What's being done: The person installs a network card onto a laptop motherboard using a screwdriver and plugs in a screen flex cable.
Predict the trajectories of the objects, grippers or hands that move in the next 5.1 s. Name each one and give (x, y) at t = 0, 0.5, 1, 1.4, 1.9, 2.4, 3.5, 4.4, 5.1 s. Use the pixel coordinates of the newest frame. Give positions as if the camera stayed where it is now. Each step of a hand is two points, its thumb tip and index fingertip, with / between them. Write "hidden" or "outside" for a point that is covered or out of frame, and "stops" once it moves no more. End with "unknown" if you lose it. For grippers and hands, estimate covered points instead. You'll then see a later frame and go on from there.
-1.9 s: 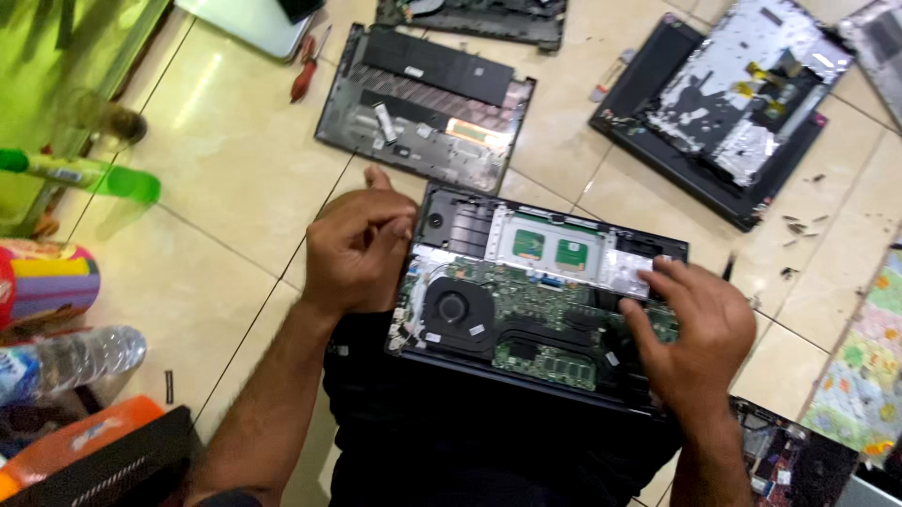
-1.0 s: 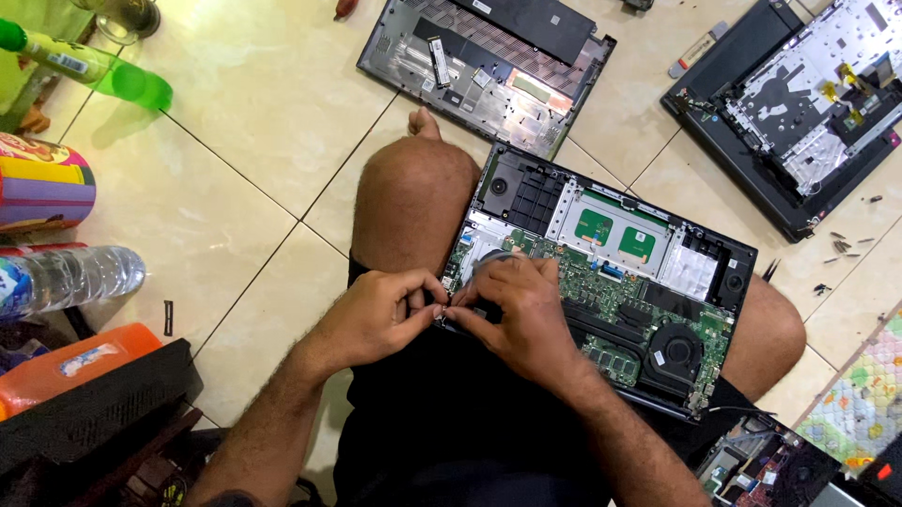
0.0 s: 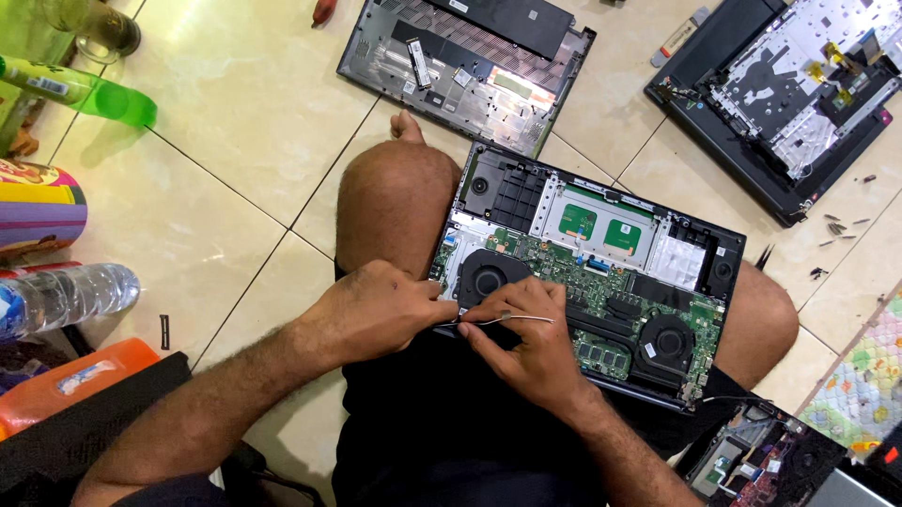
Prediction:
open black laptop with exposed green motherboard: (585, 273) (582, 275) (577, 273) (577, 273) (574, 275) (574, 271) (678, 172) (610, 209) (632, 221)
thin white antenna cable: (510, 317) (506, 315) (503, 309) (495, 308) (448, 309) (551, 191) stops
left hand: (428, 312)/(436, 315) (435, 313)/(442, 307) (438, 314)/(440, 314) (430, 308)/(437, 316) (426, 305)/(430, 296) (474, 345)/(462, 365) (593, 231)/(585, 234) (575, 243)/(564, 242) (588, 279)/(571, 266)
right hand: (461, 324)/(463, 320) (460, 323)/(463, 321) (457, 329)/(465, 325) (463, 331)/(473, 332) (469, 329)/(475, 325) (654, 233)/(645, 228) (866, 123)/(866, 118) (738, 272)/(748, 281) (699, 274)/(746, 288)

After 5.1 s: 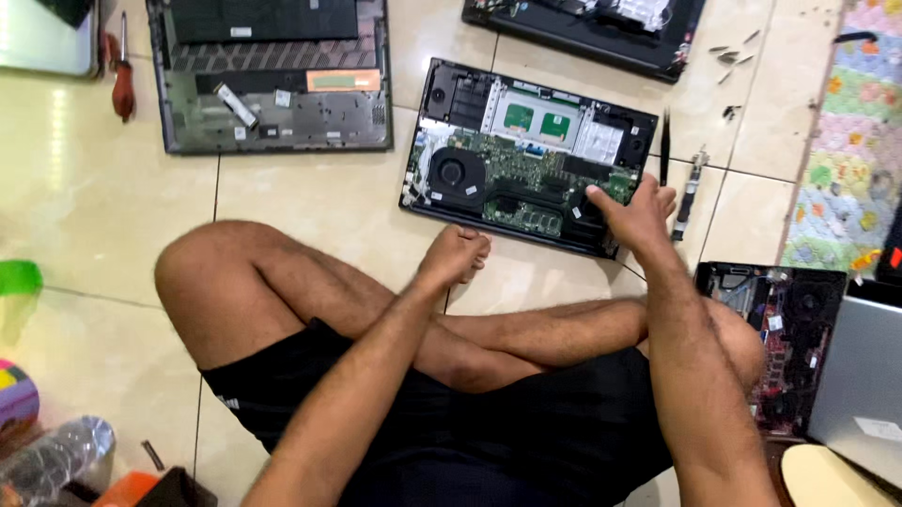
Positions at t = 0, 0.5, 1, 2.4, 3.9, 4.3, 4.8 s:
black tweezers: (665, 146) (665, 146) (665, 146) (427, 187) (416, 187) (421, 200) (424, 197)
thin white antenna cable: (420, 172) (420, 172) (439, 198) (405, 189) (421, 178) (429, 199) (434, 195)
left hand: (490, 242)/(476, 234) (364, 170)/(375, 171) (393, 192)/(405, 192) (385, 183)/(380, 183) (383, 197)/(387, 190) stops
right hand: (580, 191)/(642, 179) (413, 192)/(420, 170) (403, 201)/(405, 195) (424, 188)/(424, 182) (393, 191)/(395, 182) (399, 196)/(403, 193) (399, 195)/(400, 190)

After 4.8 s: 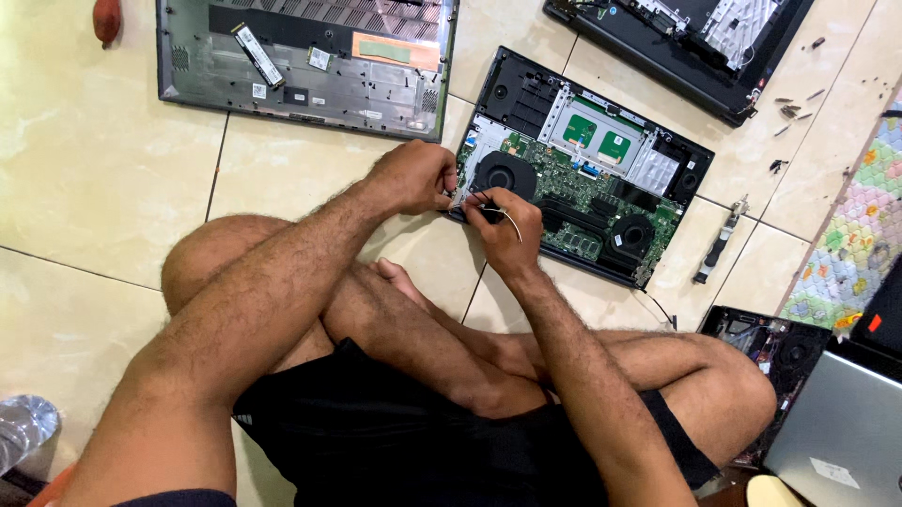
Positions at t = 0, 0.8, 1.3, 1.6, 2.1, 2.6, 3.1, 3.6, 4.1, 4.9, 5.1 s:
black tweezers: (488, 210) (492, 205) (484, 191) (486, 185) (487, 187) (499, 210) (490, 207) (480, 204) (485, 209) (484, 207) (491, 210)
thin white antenna cable: (503, 213) (502, 203) (494, 181) (496, 177) (485, 177) (507, 206) (502, 207) (496, 216) (504, 222) (499, 215) (505, 220)
right hand: (464, 205)/(468, 202) (469, 206)/(470, 195) (467, 204)/(471, 188) (471, 194)/(471, 180) (472, 189)/(468, 175) (472, 214)/(471, 200) (468, 207)/(467, 196) (461, 203)/(466, 200) (467, 212)/(469, 205) (466, 207)/(477, 209) (471, 212)/(481, 212)

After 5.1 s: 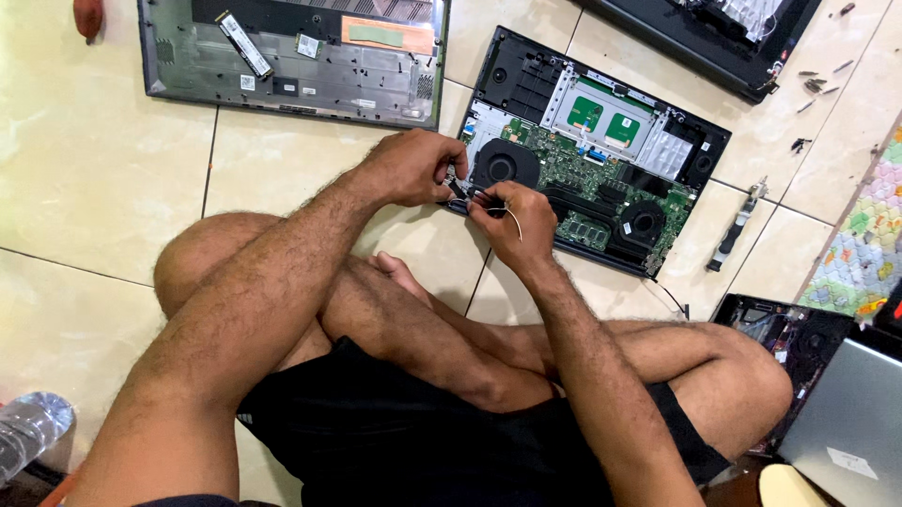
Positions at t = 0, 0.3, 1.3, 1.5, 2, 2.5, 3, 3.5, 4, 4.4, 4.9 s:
black tweezers: (490, 201) (497, 203) (502, 203) (499, 203) (492, 189) (499, 201) (500, 203) (480, 188) (480, 196) (479, 174) (497, 143)
thin white antenna cable: (506, 210) (504, 212) (500, 206) (499, 207) (491, 198) (510, 207) (507, 212) (484, 189) (482, 211) (486, 189) (491, 150)
left hand: (448, 199)/(458, 183) (453, 190)/(462, 184) (452, 197)/(454, 195) (449, 200)/(454, 204) (443, 198)/(447, 199) (449, 191)/(457, 185) (455, 185)/(454, 191) (454, 203)/(453, 177) stops
right hand: (471, 203)/(481, 203) (474, 200)/(476, 197) (476, 201)/(484, 197) (477, 203)/(484, 199) (476, 188)/(474, 184) (477, 201)/(479, 192) (478, 200)/(477, 193) (469, 191)/(469, 177) (476, 200)/(469, 189) (470, 176)/(468, 167) (474, 160)/(481, 146)

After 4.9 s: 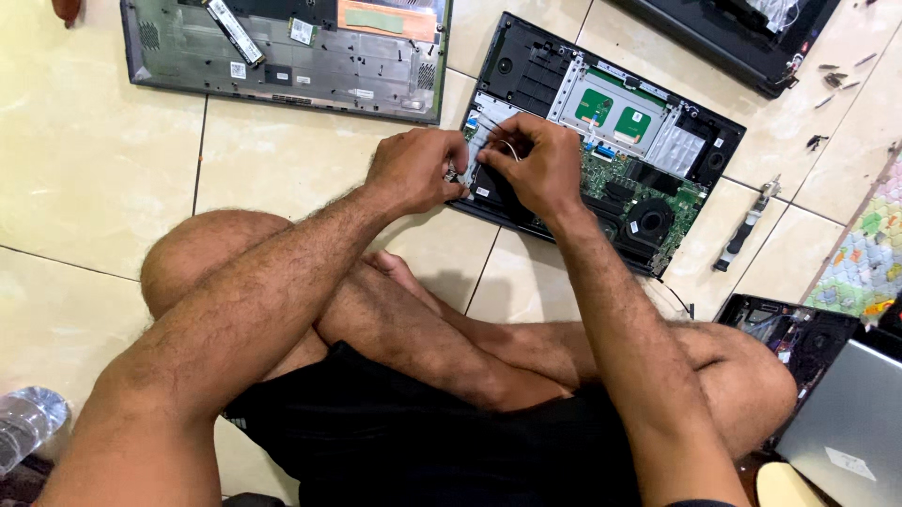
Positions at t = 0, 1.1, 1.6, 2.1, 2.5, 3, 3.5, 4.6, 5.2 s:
black tweezers: (505, 137) (490, 136) (482, 138) (480, 143) (495, 146) (501, 141) (501, 143) (478, 135) (480, 134)
thin white antenna cable: (498, 144) (486, 144) (484, 150) (484, 153) (490, 153) (491, 148) (492, 149) (479, 146) (483, 144)
left hand: (460, 194)/(458, 173) (464, 192)/(467, 177) (466, 192)/(469, 179) (463, 191)/(468, 171) (467, 197)/(471, 172) (466, 194)/(464, 184) (470, 196)/(466, 183) (463, 192)/(481, 174) (473, 192)/(481, 183)

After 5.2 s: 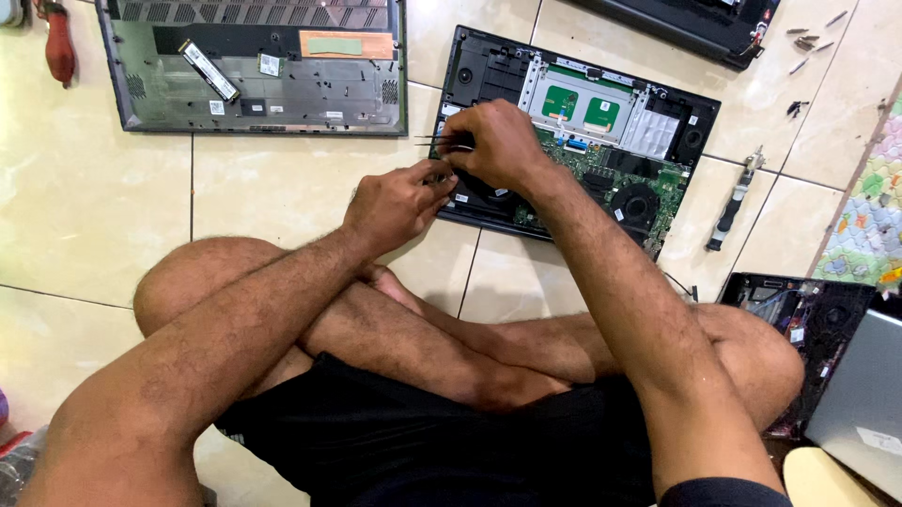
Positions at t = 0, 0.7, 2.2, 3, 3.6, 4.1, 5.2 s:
black tweezers: (450, 141) (479, 143) (509, 119) (455, 207) (456, 223) (452, 219) (443, 186)
left hand: (448, 197)/(455, 187) (445, 195)/(445, 171) (445, 173)/(445, 169) (424, 157)/(427, 154) (428, 202)/(417, 190) (437, 205)/(422, 193) (429, 207)/(421, 197)
right hand: (448, 161)/(444, 153) (466, 149)/(460, 143) (477, 126)/(488, 111) (453, 206)/(442, 189) (445, 211)/(442, 201) (449, 215)/(441, 201) (442, 199)/(444, 187)

